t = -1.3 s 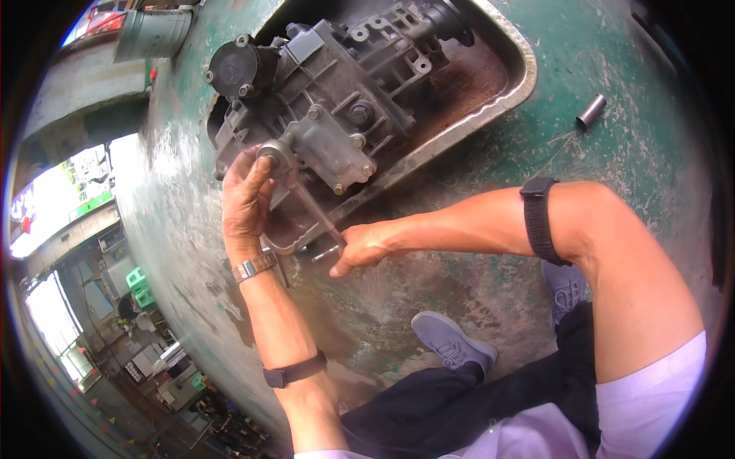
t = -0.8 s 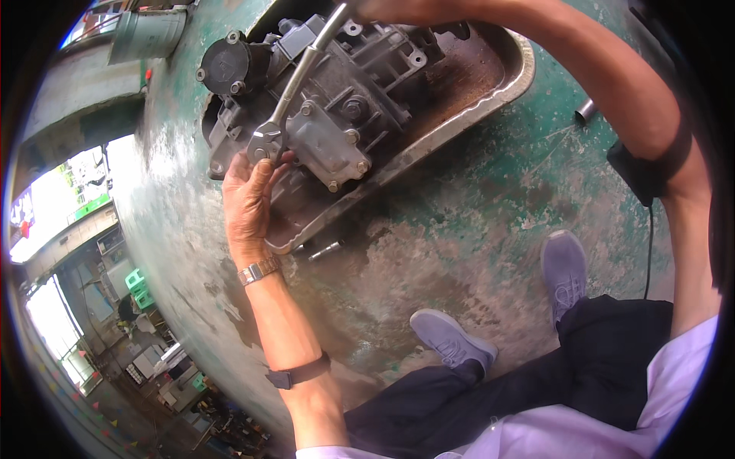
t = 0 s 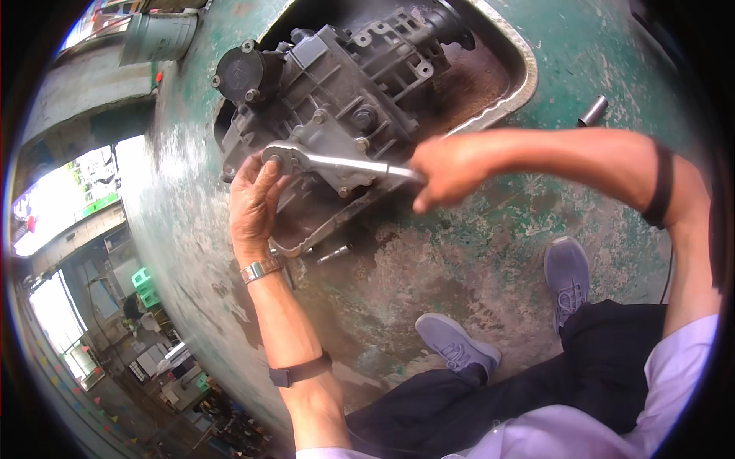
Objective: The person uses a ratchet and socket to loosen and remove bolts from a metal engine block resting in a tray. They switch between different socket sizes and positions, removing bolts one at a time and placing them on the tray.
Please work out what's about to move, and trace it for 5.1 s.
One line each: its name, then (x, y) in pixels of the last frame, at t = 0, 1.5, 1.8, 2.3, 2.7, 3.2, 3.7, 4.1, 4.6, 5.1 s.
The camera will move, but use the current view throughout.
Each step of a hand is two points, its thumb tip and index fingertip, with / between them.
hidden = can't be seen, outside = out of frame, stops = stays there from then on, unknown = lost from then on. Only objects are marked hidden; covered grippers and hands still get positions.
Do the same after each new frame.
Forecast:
chrome ratchet wrench with socket: (345, 164) (335, 103) (336, 103) (302, 206) (325, 88) (328, 197) (337, 99) (343, 176) (295, 211) (274, 211)
left hand: (271, 163)/(274, 150) (274, 159)/(277, 146) (274, 159)/(273, 144) (273, 164)/(271, 151) (276, 163)/(275, 145) (276, 164)/(274, 148) (274, 162)/(276, 146) (267, 164)/(276, 148) (268, 162)/(280, 147) (286, 157)/(288, 143)
right hand: (416, 208)/(434, 198) (407, 113)/(417, 99) (405, 80)/(408, 73) (326, 285)/(342, 278) (391, 62)/(399, 54) (376, 260)/(389, 251) (419, 74)/(420, 71) (414, 215)/(420, 200) (298, 281)/(319, 270) (250, 265)/(271, 263)

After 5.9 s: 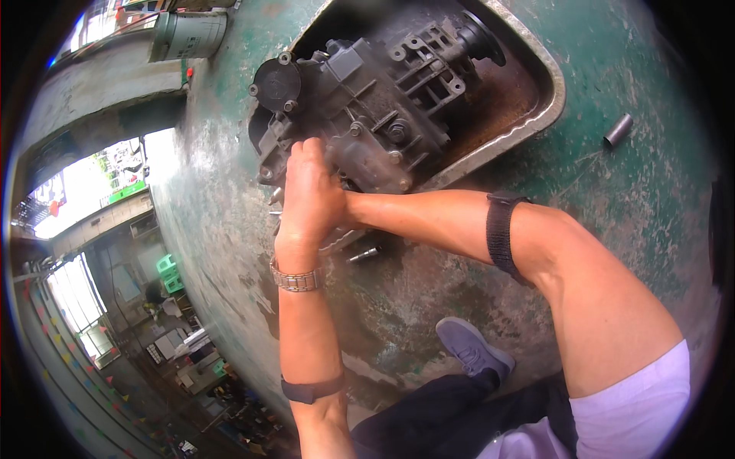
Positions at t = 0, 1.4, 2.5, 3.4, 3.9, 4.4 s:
chrome ratchet wrench with socket: hidden (300, 230) (272, 114) (337, 97) (366, 115) (370, 122)
left hand: (329, 175)/(322, 151) (343, 164)/(316, 167) (339, 155)/(332, 141) (342, 168)/(347, 163) (313, 162)/(315, 166) (317, 163)/(338, 161)
right hand: (287, 235)/(279, 221) (339, 246)/(325, 241) (377, 175)/(385, 167) (371, 49)/(346, 31) (411, 94)/(419, 71) (408, 110)/(436, 88)

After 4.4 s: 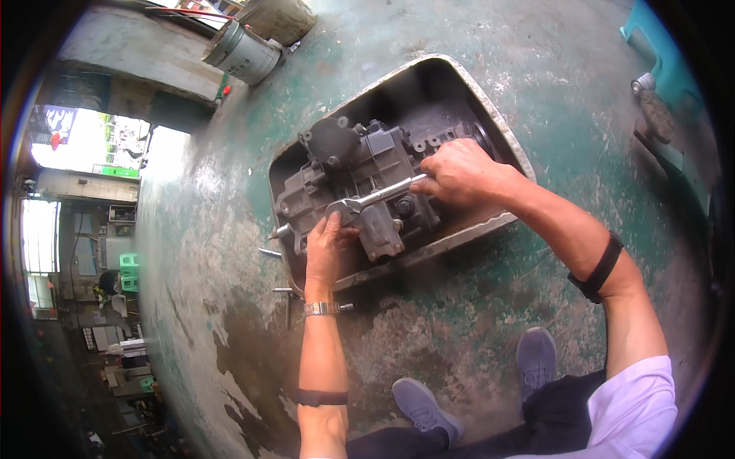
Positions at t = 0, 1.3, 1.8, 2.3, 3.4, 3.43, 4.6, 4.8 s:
chrome ratchet wrench with socket: (386, 193) (385, 211) (386, 218) (377, 215) (547, 310) (547, 316) (536, 309) (530, 310)
left hand: (334, 213)/(348, 218) (331, 209)/(347, 215) (328, 206)/(344, 210) (329, 205)/(344, 208) (270, 309)/(267, 309) (274, 305)/(270, 305) (374, 199)/(366, 203) (374, 200)/(367, 203)
right hand: (418, 190)/(441, 179) (422, 217)/(443, 216) (421, 238)/(436, 232) (403, 240)/(417, 223) (542, 323)/(553, 318) (541, 326)/(552, 322) (527, 316)/(540, 318) (522, 318)/(533, 320)

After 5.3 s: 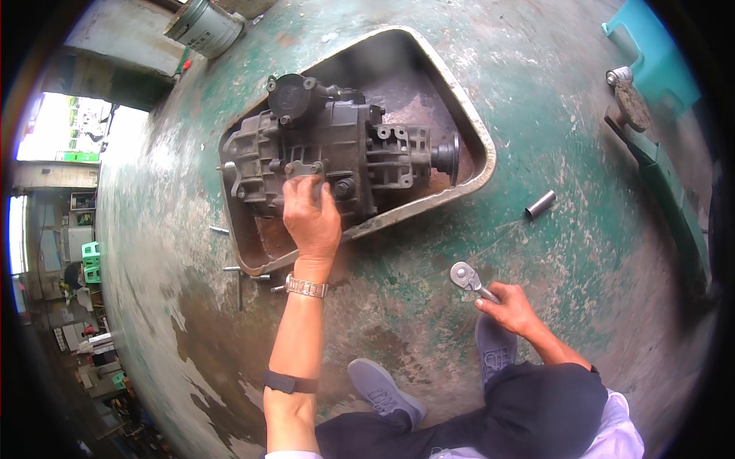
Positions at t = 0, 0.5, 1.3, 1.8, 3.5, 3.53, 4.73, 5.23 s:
chrome ratchet wrench with socket: (487, 295) (484, 292) (507, 257) (574, 194) (481, 158) (478, 159) (456, 110) (420, 192)
left hand: (326, 188)/(320, 180) (356, 195)/(352, 181) (233, 233)/(225, 221) (208, 235)/(195, 221) (242, 182)/(240, 197) (241, 182)/(239, 197) (247, 223)/(249, 240) (249, 221)/(252, 238)
right hand: (478, 302)/(490, 302) (476, 299)/(488, 300) (491, 262)/(503, 266) (546, 179)/(536, 193) (472, 164)/(479, 156) (470, 163)/(478, 156) (451, 115)/(459, 112) (405, 158)/(403, 171)

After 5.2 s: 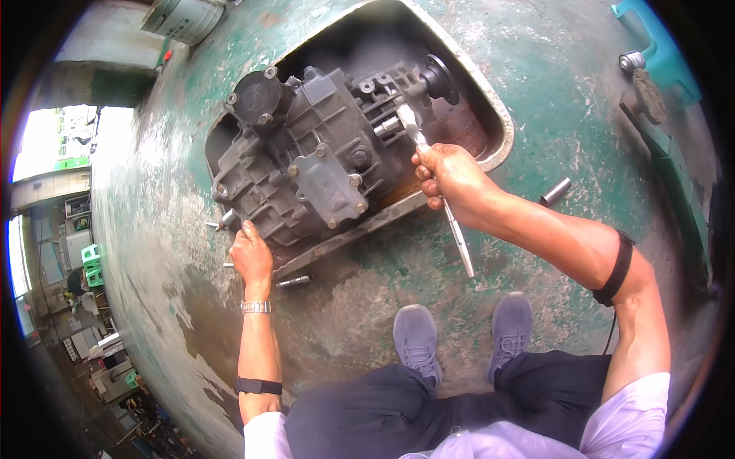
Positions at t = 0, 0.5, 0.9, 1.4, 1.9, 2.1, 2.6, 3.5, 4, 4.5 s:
chrome ratchet wrench with socket: (436, 186) (427, 186) (422, 185) (453, 205) (454, 205) (455, 202) (447, 201) (448, 215) (446, 215) (453, 213)
right hand: (418, 147)/(416, 162) (409, 147)/(408, 159) (401, 156)/(405, 164) (429, 176)/(434, 188) (431, 173)/(431, 185) (433, 173)/(438, 185) (426, 167)/(428, 182) (425, 196)/(431, 203) (426, 194)/(427, 204) (425, 190)/(431, 198)

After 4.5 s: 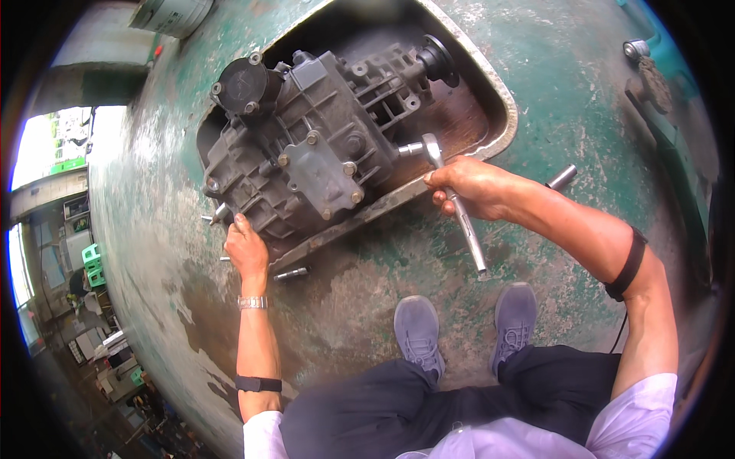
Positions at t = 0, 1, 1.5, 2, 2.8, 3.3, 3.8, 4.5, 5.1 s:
chrome ratchet wrench with socket: (455, 202) (462, 185) (460, 199) (449, 201) (480, 190) (473, 188) (474, 173) (464, 198) (460, 201)
left hand: (240, 213)/(246, 227) (241, 210)/(246, 224) (240, 211)/(246, 225) (242, 213)/(239, 232) (362, 137)/(358, 135) (368, 135)/(367, 131) stops
right hand: (424, 178)/(431, 186) (430, 159)/(426, 172) (433, 187)/(438, 193) (429, 192)/(436, 197) (452, 172)/(460, 178) (447, 175)/(456, 178) (438, 152)/(434, 165) (439, 185)/(438, 189) (445, 197)/(445, 197)

